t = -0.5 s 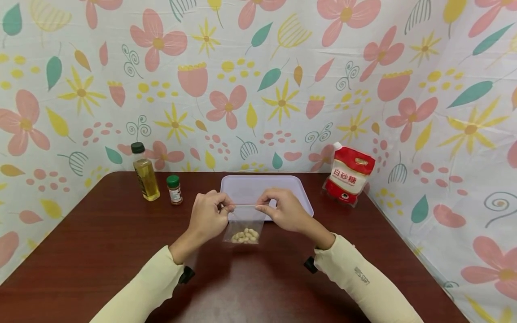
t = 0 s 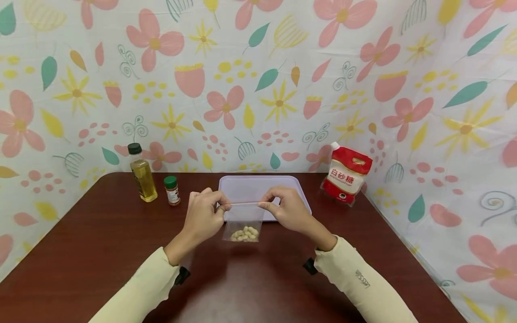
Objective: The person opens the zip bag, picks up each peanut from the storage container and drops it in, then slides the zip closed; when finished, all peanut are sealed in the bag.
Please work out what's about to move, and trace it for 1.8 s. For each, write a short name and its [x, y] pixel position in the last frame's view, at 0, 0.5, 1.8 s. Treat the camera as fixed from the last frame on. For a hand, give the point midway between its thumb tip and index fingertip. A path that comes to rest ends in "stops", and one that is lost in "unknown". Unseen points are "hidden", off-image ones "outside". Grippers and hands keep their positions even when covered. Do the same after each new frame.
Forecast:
clear zip bag of peanuts: [243, 223] [246, 212] [233, 210]
left hand: [237, 207] [242, 217] [233, 209]
right hand: [268, 206] [271, 196] [256, 191]

